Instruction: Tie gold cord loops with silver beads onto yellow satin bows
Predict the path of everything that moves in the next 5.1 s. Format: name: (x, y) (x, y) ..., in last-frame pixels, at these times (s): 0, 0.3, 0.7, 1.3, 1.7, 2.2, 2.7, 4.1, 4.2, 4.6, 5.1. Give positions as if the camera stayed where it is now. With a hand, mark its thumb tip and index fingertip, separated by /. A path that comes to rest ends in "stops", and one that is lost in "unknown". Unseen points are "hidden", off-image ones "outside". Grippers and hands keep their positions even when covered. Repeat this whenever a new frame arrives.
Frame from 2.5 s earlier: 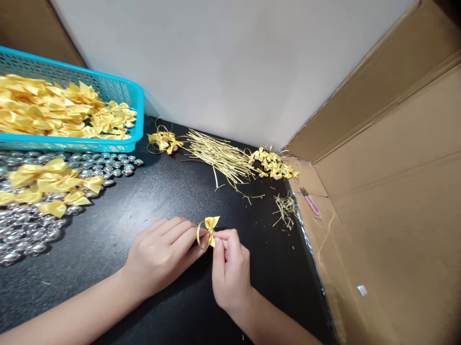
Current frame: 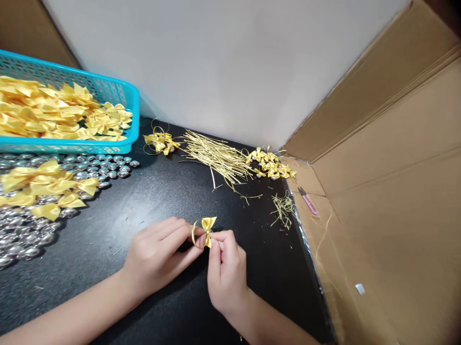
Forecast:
left hand: (202, 235)/(201, 239) (201, 235)/(198, 242) (202, 233)/(197, 243) (204, 235)/(201, 242) (195, 224)/(197, 231) (197, 237)/(199, 237) (198, 235)/(196, 239) (200, 234)/(192, 241) (201, 235)/(193, 241) (202, 234)/(195, 243) (199, 238)/(201, 237)

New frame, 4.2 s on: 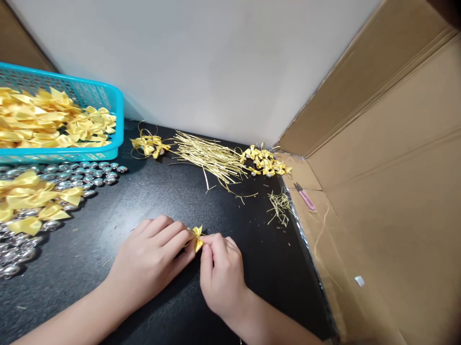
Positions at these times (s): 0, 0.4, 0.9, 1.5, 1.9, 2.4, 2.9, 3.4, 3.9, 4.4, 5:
yellow satin bow with gold cord loop: (197, 238) (197, 236) (200, 235) (201, 249) (201, 246) (202, 242) (200, 243) (198, 242) (198, 237) (201, 239) (193, 236)
left hand: (194, 239)/(187, 246) (195, 239)/(189, 248) (192, 243)/(194, 241) (200, 249)/(201, 251) (201, 248)/(198, 244) (194, 249)/(196, 253) (190, 246)/(190, 256) (187, 246)/(186, 255) (191, 248)/(190, 253) (202, 244)/(203, 238) (199, 241)/(195, 242)
right hand: (210, 244)/(197, 247) (211, 244)/(198, 247) (214, 244)/(201, 245) (214, 253)/(207, 253) (214, 250)/(206, 253) (212, 248)/(206, 251) (211, 250)/(205, 254) (211, 250)/(204, 255) (209, 248)/(201, 254) (212, 247)/(206, 249) (211, 244)/(206, 247)

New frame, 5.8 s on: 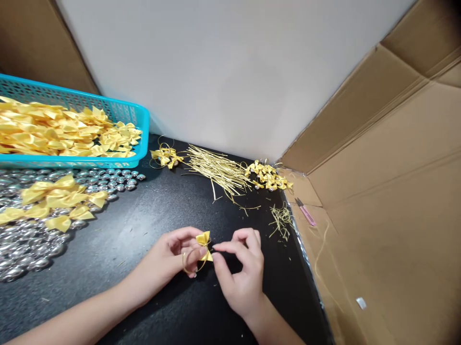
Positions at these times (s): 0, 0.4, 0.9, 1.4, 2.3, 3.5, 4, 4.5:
yellow satin bow with gold cord loop: (205, 246) (206, 246) (208, 256) (207, 253) (206, 248) (204, 245) (204, 242) (200, 240)
left hand: (213, 252)/(208, 248) (211, 262)/(211, 254) (211, 259)/(211, 267) (214, 255)/(209, 263) (216, 258)/(210, 253) (211, 250)/(207, 251) (209, 247)/(205, 251) (209, 239)/(203, 245)
right hand: (220, 250)/(215, 250) (210, 255)/(206, 254) (206, 256)/(207, 266) (211, 253)/(208, 266) (210, 252)/(207, 255) (213, 260)/(207, 267) (214, 260)/(205, 267) (207, 271)/(197, 282)

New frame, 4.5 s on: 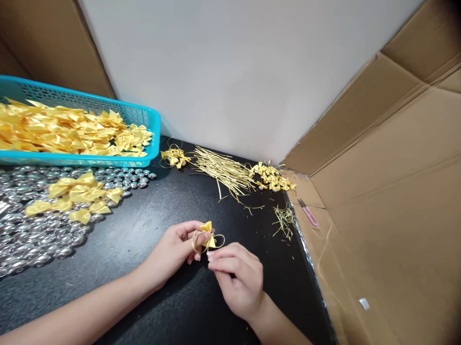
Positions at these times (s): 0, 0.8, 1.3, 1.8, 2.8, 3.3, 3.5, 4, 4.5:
yellow satin bow with gold cord loop: (209, 235) (210, 235) (210, 236) (210, 234) (213, 238) (213, 243) stops
left hand: (217, 234)/(210, 240) (217, 234)/(211, 241) (218, 235)/(213, 241) (218, 234)/(211, 242) (221, 246)/(215, 246) (219, 248)/(216, 249) (219, 248)/(215, 250) (220, 241)/(212, 250) (221, 244)/(215, 249)
right hand: (216, 263)/(207, 272) (189, 301)/(196, 312) outside/(181, 338) (177, 334)/(190, 323) (271, 255)/(277, 255) (261, 257)/(272, 257) (262, 258)/(272, 258) (270, 249)/(267, 252) (265, 277)/(256, 282)

